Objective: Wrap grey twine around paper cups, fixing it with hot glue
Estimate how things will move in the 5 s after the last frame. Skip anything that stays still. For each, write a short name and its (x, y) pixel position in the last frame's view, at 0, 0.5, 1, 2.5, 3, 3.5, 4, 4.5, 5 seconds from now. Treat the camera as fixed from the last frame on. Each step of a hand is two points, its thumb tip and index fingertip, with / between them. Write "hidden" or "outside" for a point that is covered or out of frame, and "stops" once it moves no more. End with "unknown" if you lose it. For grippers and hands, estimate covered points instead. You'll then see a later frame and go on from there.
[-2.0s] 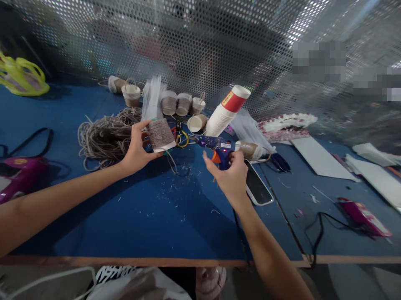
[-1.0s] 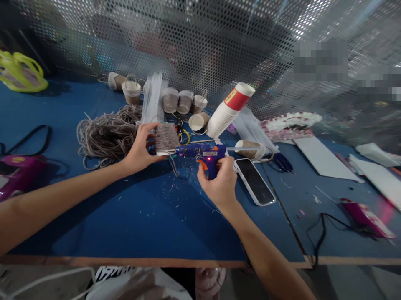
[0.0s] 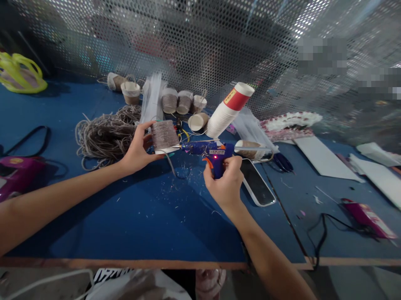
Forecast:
twine-wrapped paper cup: (165, 137) (164, 136) (165, 141) (170, 144) (170, 146) (176, 159) (166, 139) (156, 150) (165, 139)
left hand: (174, 155)/(164, 124) (173, 155)/(163, 123) (174, 157)/(171, 123) (175, 163)/(171, 130) (174, 168)/(171, 131) (178, 179)/(180, 137) (175, 160)/(165, 123) (172, 163)/(150, 127) (176, 156)/(164, 125)
right hand: (215, 163)/(229, 166) (219, 161)/(231, 163) (212, 156)/(226, 153) (205, 169)/(203, 170) (205, 164)/(219, 153) (183, 176)/(205, 148) (198, 174)/(202, 159) (206, 157)/(228, 153) (217, 156)/(241, 149)

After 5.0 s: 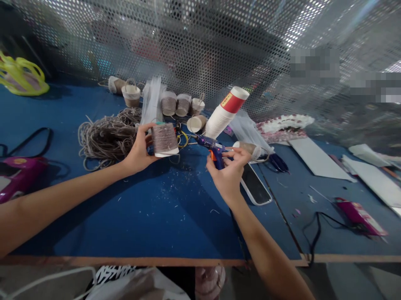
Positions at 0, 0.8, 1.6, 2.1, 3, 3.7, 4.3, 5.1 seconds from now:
blue hot glue gun: (214, 148) (209, 152) (210, 152) (213, 151) (217, 150) (215, 156) stops
left hand: (175, 157)/(164, 127) (172, 157)/(165, 127) (172, 157)/(165, 127) (172, 156)/(164, 127) (173, 155)/(162, 126) (172, 157)/(167, 128) (173, 162)/(171, 131) (175, 164)/(174, 131)
right hand: (216, 156)/(238, 149) (207, 164)/(224, 155) (210, 165)/(225, 154) (213, 163)/(229, 153) (217, 162)/(231, 152) (212, 156)/(225, 152) (193, 177)/(191, 176) (208, 176)/(201, 175)

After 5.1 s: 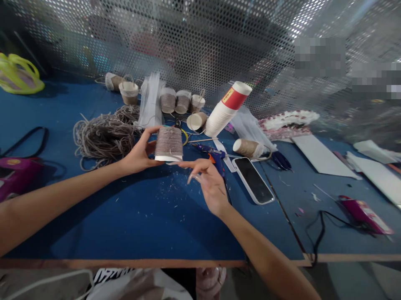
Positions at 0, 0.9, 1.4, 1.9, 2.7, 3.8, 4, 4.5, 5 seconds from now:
twine-wrapped paper cup: (169, 144) (170, 155) (173, 162) (155, 132) (160, 136) stops
left hand: (174, 163)/(172, 129) (175, 175)/(175, 137) (176, 180)/(179, 137) (172, 155)/(151, 118) (174, 157)/(158, 121) (174, 157)/(165, 119) (174, 157)/(165, 120) (172, 156)/(162, 120) (172, 156)/(161, 120)
right hand: (208, 175)/(201, 174) (182, 182)/(210, 148) (182, 175)/(196, 150) (210, 168)/(209, 164) (218, 157)/(225, 162) (206, 165)/(220, 166) (207, 165)/(220, 167) (211, 163)/(225, 167) (217, 162)/(229, 165)

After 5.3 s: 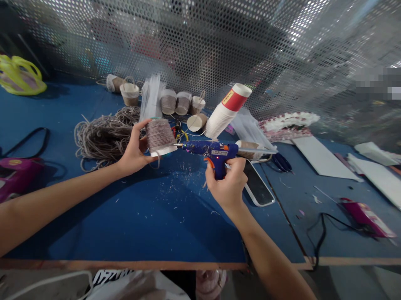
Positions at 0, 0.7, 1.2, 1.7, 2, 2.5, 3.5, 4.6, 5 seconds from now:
twine-wrapped paper cup: (161, 137) (161, 137) (164, 142) (165, 143) (165, 144) (165, 143) (166, 144) (176, 163) (175, 159)
left hand: (172, 157)/(161, 121) (172, 158)/(161, 120) (173, 157)/(170, 123) (174, 159)/(170, 126) (173, 161)/(169, 126) (173, 163)/(169, 126) (173, 164)/(170, 127) (173, 187)/(178, 132) (176, 179)/(182, 138)
right hand: (216, 163)/(229, 164) (216, 159)/(230, 159) (203, 171)/(205, 168) (196, 173)/(196, 175) (215, 158)/(212, 168) (201, 171)/(196, 181) (203, 167)/(198, 176) (181, 178)/(201, 150) (186, 175)/(201, 146)

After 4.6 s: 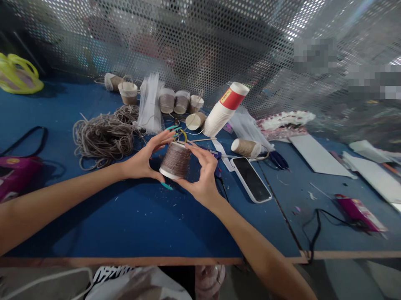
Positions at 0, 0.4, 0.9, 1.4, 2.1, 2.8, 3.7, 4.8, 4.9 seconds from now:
twine-wrapped paper cup: (175, 161) (174, 157) (162, 138) (156, 133) (161, 135) stops
blue hot glue gun: (214, 156) (214, 156) (214, 156) (209, 155) (213, 150) (207, 152) (210, 152) (216, 149) (219, 148)
left hand: (172, 185)/(177, 130) (175, 177)/(181, 136) (172, 156)/(162, 126) (170, 154)/(149, 121) (170, 153)/(160, 123) stops
right hand: (180, 176)/(200, 148) (185, 173)/(200, 144) (209, 165)/(212, 159) (206, 157)/(222, 158) (204, 161)/(223, 159) (207, 162)/(220, 165) (211, 162)/(221, 162) (217, 159)/(226, 160) (216, 159)/(228, 161)

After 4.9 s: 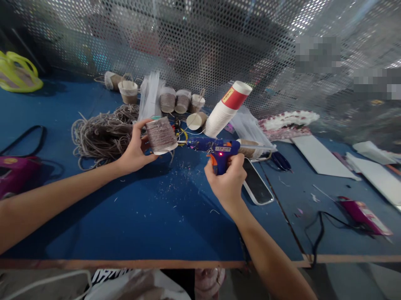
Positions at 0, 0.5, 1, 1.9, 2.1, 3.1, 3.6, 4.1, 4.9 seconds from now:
twine-wrapped paper cup: (162, 135) (162, 136) (166, 140) (166, 141) (167, 142) (169, 152) (176, 160) (163, 137) (160, 133)
blue hot glue gun: (220, 149) (222, 147) (209, 157) stops
left hand: (170, 155)/(161, 123) (170, 155)/(162, 122) (170, 158)/(168, 125) (171, 161)/(168, 126) (170, 161)/(169, 126) (173, 170)/(175, 135) (174, 173)/(177, 131) (170, 154)/(161, 124) (167, 152)/(157, 122)
right hand: (217, 159)/(229, 162) (213, 158)/(228, 160) (202, 170)/(207, 158) (220, 156)/(218, 158) (216, 163)/(211, 163) (190, 176)/(214, 147) (182, 175)/(199, 146) (213, 155)/(225, 147) (210, 160)/(225, 163)

